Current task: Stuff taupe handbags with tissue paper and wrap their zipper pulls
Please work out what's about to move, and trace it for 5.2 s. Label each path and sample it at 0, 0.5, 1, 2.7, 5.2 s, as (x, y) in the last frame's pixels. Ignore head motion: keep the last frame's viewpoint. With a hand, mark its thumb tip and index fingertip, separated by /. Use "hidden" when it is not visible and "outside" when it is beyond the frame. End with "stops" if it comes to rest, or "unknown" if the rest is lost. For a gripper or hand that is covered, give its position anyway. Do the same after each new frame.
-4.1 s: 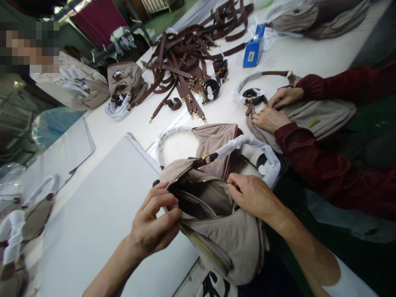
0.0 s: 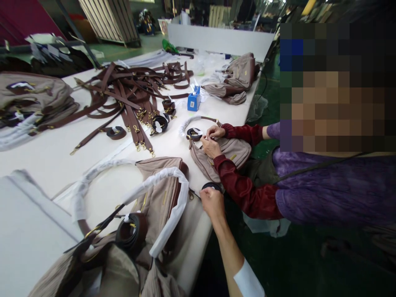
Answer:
taupe handbag with wrapped handle: hidden hidden outside (148, 283) hidden
coiled dark strap with white tag: (212, 189) (214, 191) (204, 199) stops
right hand: (202, 192)/(200, 196) (205, 191)/(205, 197) (200, 225)/(198, 217) (236, 173)/(228, 170) unknown

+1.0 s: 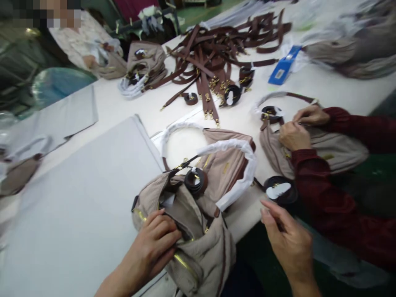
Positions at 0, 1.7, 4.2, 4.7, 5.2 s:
taupe handbag with wrapped handle: (186, 235) (198, 223) hidden hidden outside
left hand: (171, 243)/(181, 239) (187, 176)/(186, 184) unknown
right hand: (262, 210)/(260, 201) (314, 179)/(300, 170) unknown

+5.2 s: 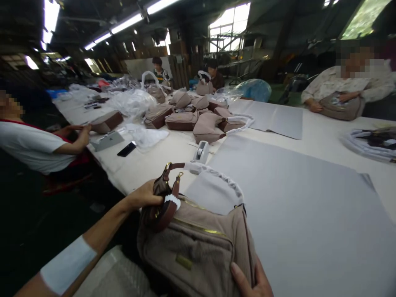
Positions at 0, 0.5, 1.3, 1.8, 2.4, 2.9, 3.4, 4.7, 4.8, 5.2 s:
taupe handbag with wrapped handle: (195, 247) (167, 200) (166, 198) (168, 200) (162, 182) (156, 180) (154, 177) (152, 165) (153, 167) (148, 165)
coiled brown strap with white tag: (166, 210) (156, 172) (169, 172) (183, 160) (184, 158) (179, 165) hidden (178, 164) stops
left hand: (164, 201)/(170, 193) (158, 170)/(162, 164) (157, 174)/(158, 171) (157, 174)/(159, 175) (166, 168)/(171, 163) (158, 168)/(162, 169) (150, 167)/(152, 169) (160, 167)/(160, 168) (163, 173)/(161, 171) (160, 169)/(156, 170)
right hand: (229, 257)/(238, 243) (189, 208)/(200, 204) (168, 178)/(167, 175) (183, 162)/(185, 163) (183, 160)/(185, 163) (177, 164)/(176, 170) unknown

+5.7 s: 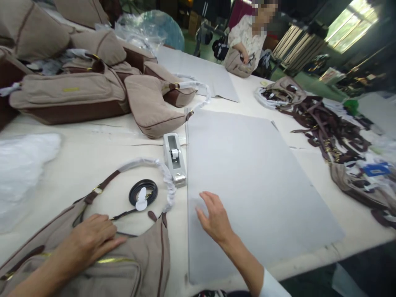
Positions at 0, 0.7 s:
taupe handbag with wrapped handle: (93, 264) outside
gray tissue paper sheet: (254, 186) (281, 194)
left hand: (123, 236)/(109, 241) (205, 216)/(200, 206)
right hand: (195, 212)/(194, 197) (251, 221)/(245, 212)

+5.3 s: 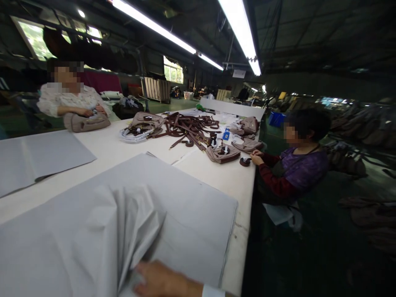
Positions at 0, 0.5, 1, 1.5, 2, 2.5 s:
gray tissue paper sheet: (111, 239) outside outside hidden hidden hidden
gray tissue paper sheet: (179, 214) (179, 214) (179, 214) (135, 243) (122, 243) (127, 238)

